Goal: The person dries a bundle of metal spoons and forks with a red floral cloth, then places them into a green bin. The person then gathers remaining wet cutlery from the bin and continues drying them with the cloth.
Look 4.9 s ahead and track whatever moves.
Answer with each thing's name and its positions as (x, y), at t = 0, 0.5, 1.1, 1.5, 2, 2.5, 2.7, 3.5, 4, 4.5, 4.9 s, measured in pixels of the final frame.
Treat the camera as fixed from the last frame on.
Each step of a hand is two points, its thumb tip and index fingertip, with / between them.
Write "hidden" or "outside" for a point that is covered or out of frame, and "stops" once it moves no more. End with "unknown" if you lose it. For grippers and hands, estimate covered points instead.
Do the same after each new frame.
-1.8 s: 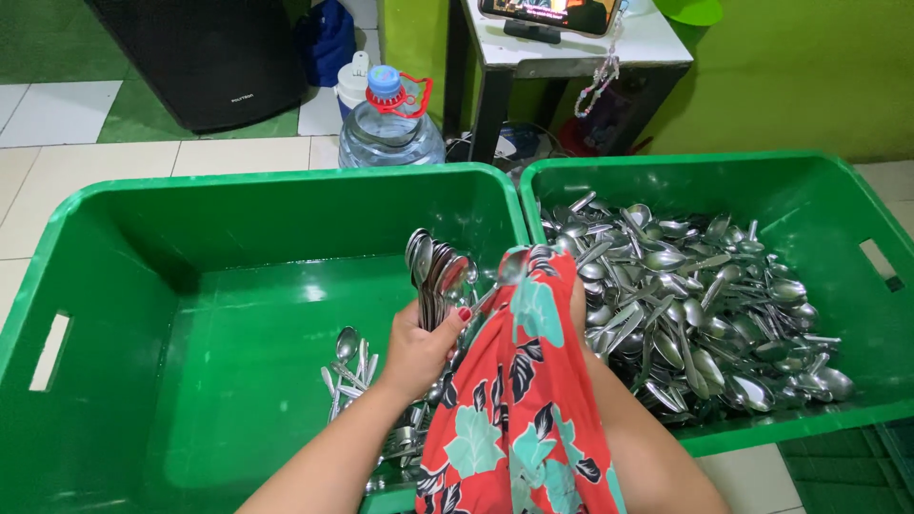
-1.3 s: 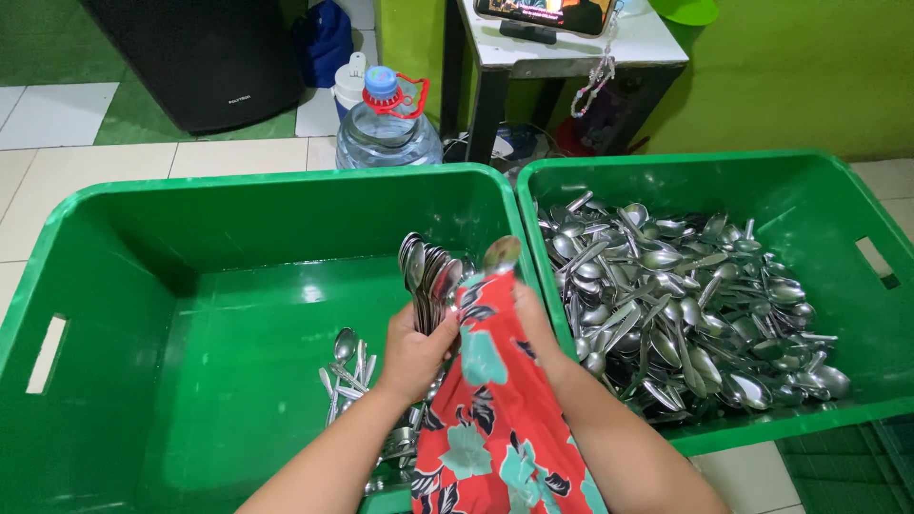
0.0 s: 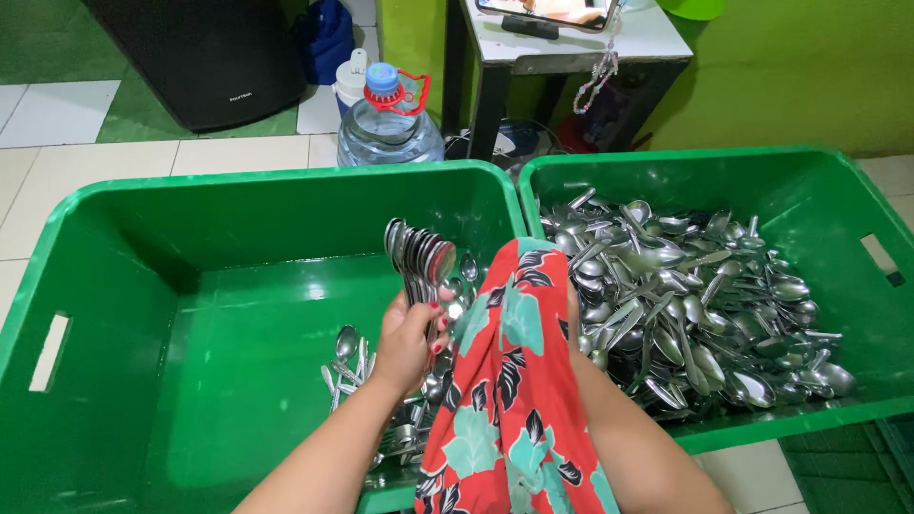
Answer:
red floral cloth: (517, 385) (501, 397) (519, 388) (514, 387) (526, 391) (506, 394) (499, 400) (496, 401) (511, 384) stops
bundle of metal spoons: (421, 271) (442, 279) (447, 283) (446, 280) (434, 278) (429, 280) (431, 279) (419, 273) (426, 276) (470, 280) (465, 275)
metal spoon: hidden (471, 287) (489, 303) (483, 306) (495, 292) (490, 272) (489, 269) (496, 245) hidden hidden hidden
left hand: (439, 306)/(446, 295) (466, 320)/(459, 321) (479, 321)/(467, 330) (471, 317)/(459, 331) (470, 310)/(456, 330) (465, 311)/(451, 332) (461, 308)/(450, 326) (456, 307)/(445, 309) (449, 299)/(456, 289) (472, 328)/(478, 334) (473, 320)/(473, 324)
right hand: (515, 279)/(495, 284) (475, 297)/(494, 267) (520, 254)/(522, 271) (524, 248)/(527, 261) (532, 263)/(533, 272) (500, 275)/(489, 284) (492, 285)/(484, 295) (478, 294)/(455, 306) (522, 259)/(474, 281) (487, 299)/(502, 253) (486, 286)/(504, 244)

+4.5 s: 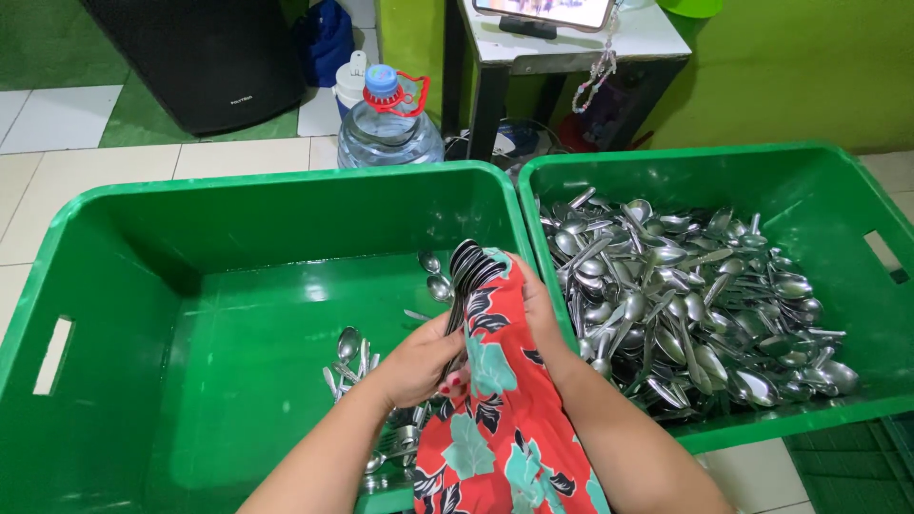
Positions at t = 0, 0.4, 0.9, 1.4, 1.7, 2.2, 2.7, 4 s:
bundle of metal spoons: (468, 281) (464, 276) (451, 274) (448, 275) (447, 274) (452, 276) (448, 273) (430, 271)
metal spoon: hidden hidden (479, 283) (470, 289) (473, 286) (480, 297) (484, 301) (510, 273)
left hand: (471, 329)/(477, 335) (473, 321)/(473, 325) (473, 319)/(465, 329) (473, 312)/(464, 334) (468, 319)/(460, 329) (474, 316)/(465, 328) (470, 312)/(460, 323) (460, 308)/(452, 320)
right hand: (487, 299)/(501, 253) (485, 287)/(502, 244) (487, 285)/(497, 269) (483, 289)/(503, 262) (485, 290)/(503, 259) (502, 281)/(498, 277) (495, 274)/(501, 269) (520, 264)/(496, 260)

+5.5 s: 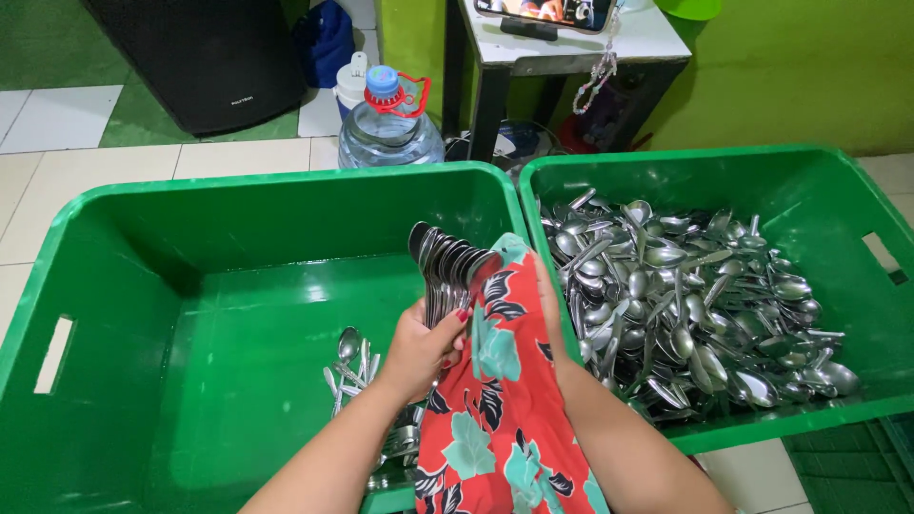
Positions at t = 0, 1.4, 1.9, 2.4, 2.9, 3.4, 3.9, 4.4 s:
bundle of metal spoons: (446, 274) (440, 274) (430, 278) (421, 279) (424, 275) (416, 273) (417, 271) (433, 276)
metal spoon: (478, 283) (493, 300) (496, 293) (480, 298) (506, 270) (519, 254) (609, 258) hidden
left hand: (464, 312)/(465, 314) (466, 306)/(457, 329) (464, 310)/(453, 329) (460, 310)/(453, 325) (454, 307)/(449, 319) (456, 301)/(443, 316) (436, 301)/(446, 302) (470, 315)/(465, 322)
right hand: (526, 254)/(500, 279) (508, 269)/(519, 285) (517, 267)/(515, 277) (517, 270)/(506, 280) (516, 286)/(505, 299) (500, 274)/(472, 290) (528, 308)/(529, 335) (475, 295)/(492, 265)

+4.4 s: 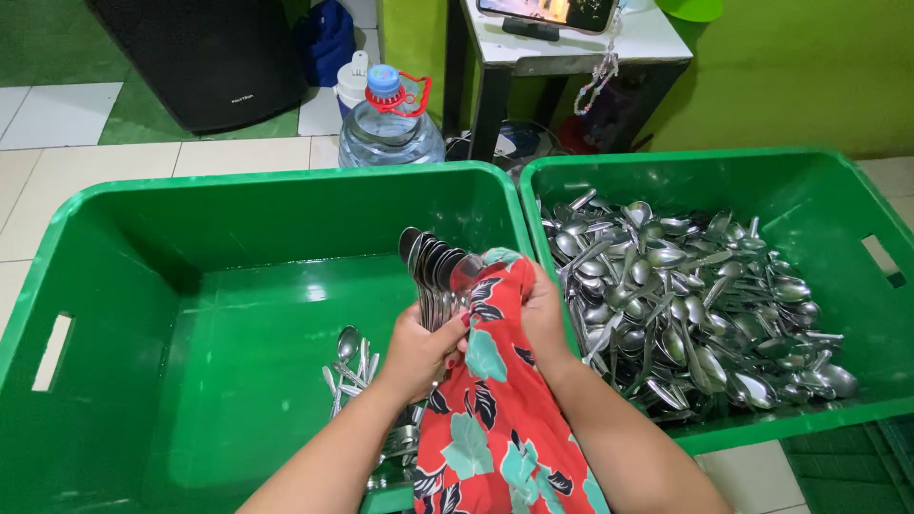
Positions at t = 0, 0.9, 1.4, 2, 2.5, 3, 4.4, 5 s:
red floral cloth: (500, 393) (508, 387) (521, 390) (504, 399) (516, 391) (500, 399) (512, 393) (505, 392)
metal spoon: (464, 283) (480, 303) (491, 296) (486, 277) (508, 271) (510, 251) hidden hidden
left hand: (471, 315)/(466, 322) (477, 320)/(464, 333) (469, 311)/(457, 333) (460, 305)/(451, 324) (455, 304)/(450, 324) (462, 303)/(449, 318) (477, 325)/(474, 329) (467, 313)/(461, 324)
right hand: (476, 295)/(493, 264) (487, 277)/(502, 255) (525, 276)/(516, 272) (499, 277)/(497, 298) (538, 279)/(522, 281) (495, 280)/(484, 291) (497, 278)/(502, 277) (492, 265)/(488, 275)

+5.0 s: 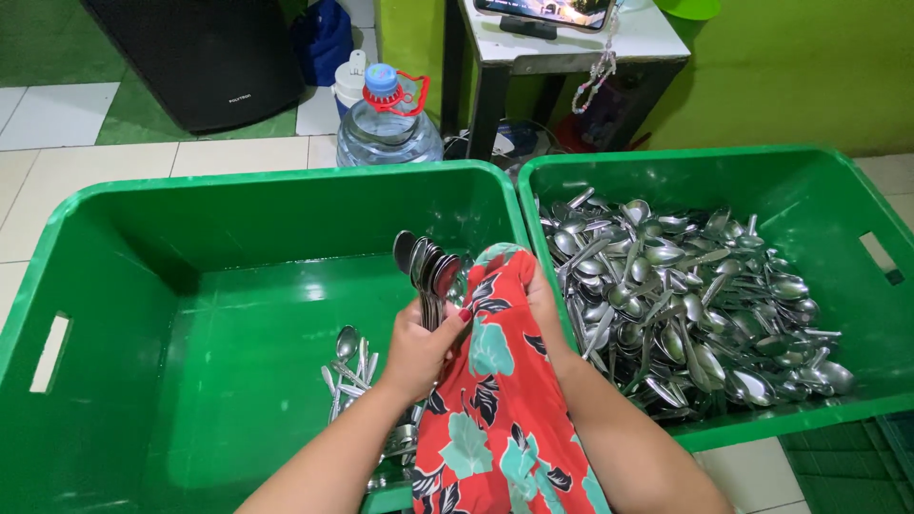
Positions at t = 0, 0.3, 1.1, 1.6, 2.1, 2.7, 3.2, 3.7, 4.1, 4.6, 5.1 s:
bundle of metal spoons: (431, 278) (431, 279) (420, 281) (428, 279) (431, 277) (417, 272) (435, 274) (442, 276) (450, 281) (435, 277) (428, 278)
metal spoon: (477, 296) (482, 298) (480, 289) (486, 273) (510, 273) (502, 247) hidden hidden hidden hidden hidden
metal spoon: hidden hidden hidden hidden hidden hidden hidden (471, 282) (490, 304) (481, 291) (490, 286)
left hand: (465, 312)/(459, 324) (466, 313)/(459, 325) (452, 308)/(447, 316) (460, 310)/(455, 316) (474, 313)/(460, 316) (445, 295)/(446, 304) (452, 302)/(465, 292) (471, 311)/(467, 315) (479, 317)/(469, 324) (466, 306)/(459, 315) (460, 305)/(456, 312)
right hand: (489, 264)/(485, 274) (515, 254)/(525, 275) (504, 260)/(497, 277) (491, 280)/(482, 296) (504, 269)/(489, 284) (507, 277)/(477, 287) (522, 265)/(500, 282) (497, 273)/(506, 237) (494, 273)/(490, 283) (501, 261)/(494, 268) (535, 266)/(526, 281)

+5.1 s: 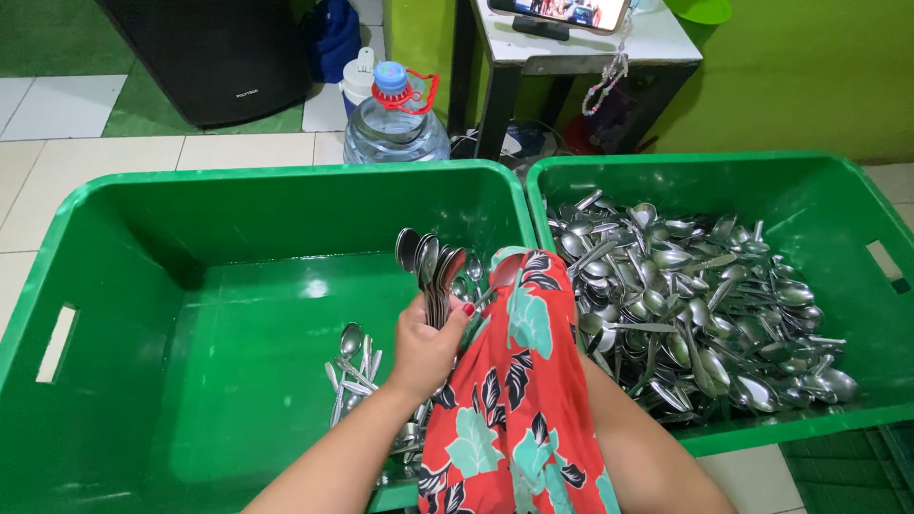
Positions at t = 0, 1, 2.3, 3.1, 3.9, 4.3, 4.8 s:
metal spoon: (494, 287) (513, 269) hidden hidden hidden hidden hidden
metal spoon: hidden hidden hidden (479, 280) (495, 299) (492, 284) (496, 299)
left hand: (464, 305)/(459, 312) (461, 305)/(459, 318) (447, 293)/(459, 286) (470, 315)/(468, 318) (477, 311)/(468, 323) stops
right hand: (539, 267)/(530, 282) (535, 281)/(527, 300) (528, 267)/(495, 279) (491, 290)/(515, 242) (508, 264)/(506, 272) (499, 279)/(513, 249) (517, 250)/(523, 273)

